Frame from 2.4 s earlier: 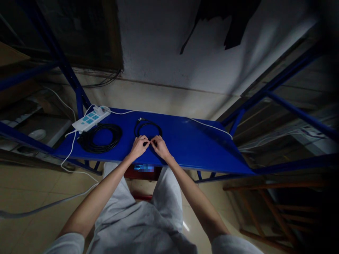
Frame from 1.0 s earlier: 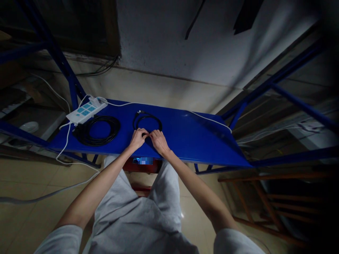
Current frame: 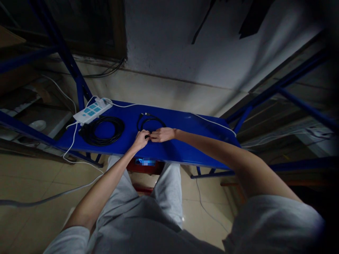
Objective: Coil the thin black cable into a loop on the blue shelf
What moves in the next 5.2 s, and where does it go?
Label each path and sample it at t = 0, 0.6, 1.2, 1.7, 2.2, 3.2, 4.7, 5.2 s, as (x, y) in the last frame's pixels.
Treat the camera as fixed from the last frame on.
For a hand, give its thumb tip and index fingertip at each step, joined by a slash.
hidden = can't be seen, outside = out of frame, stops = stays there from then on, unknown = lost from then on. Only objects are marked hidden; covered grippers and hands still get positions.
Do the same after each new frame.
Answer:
thin black cable: (151, 126) (151, 126) (151, 126) (151, 126) (151, 126) (151, 127) (156, 128) (133, 114)
left hand: (148, 137)/(151, 138) (145, 139)/(150, 139) (148, 138)/(151, 139) (149, 138)/(150, 139) (148, 138)/(150, 139) (149, 137)/(150, 139) (156, 141)/(153, 139) (142, 126)/(136, 129)
right hand: (154, 139)/(153, 140) (154, 144)/(150, 143) (154, 136)/(151, 138) (153, 137)/(150, 137) (153, 138)/(150, 139) (157, 139)/(154, 137) (180, 133)/(177, 131) (179, 132)/(177, 132)

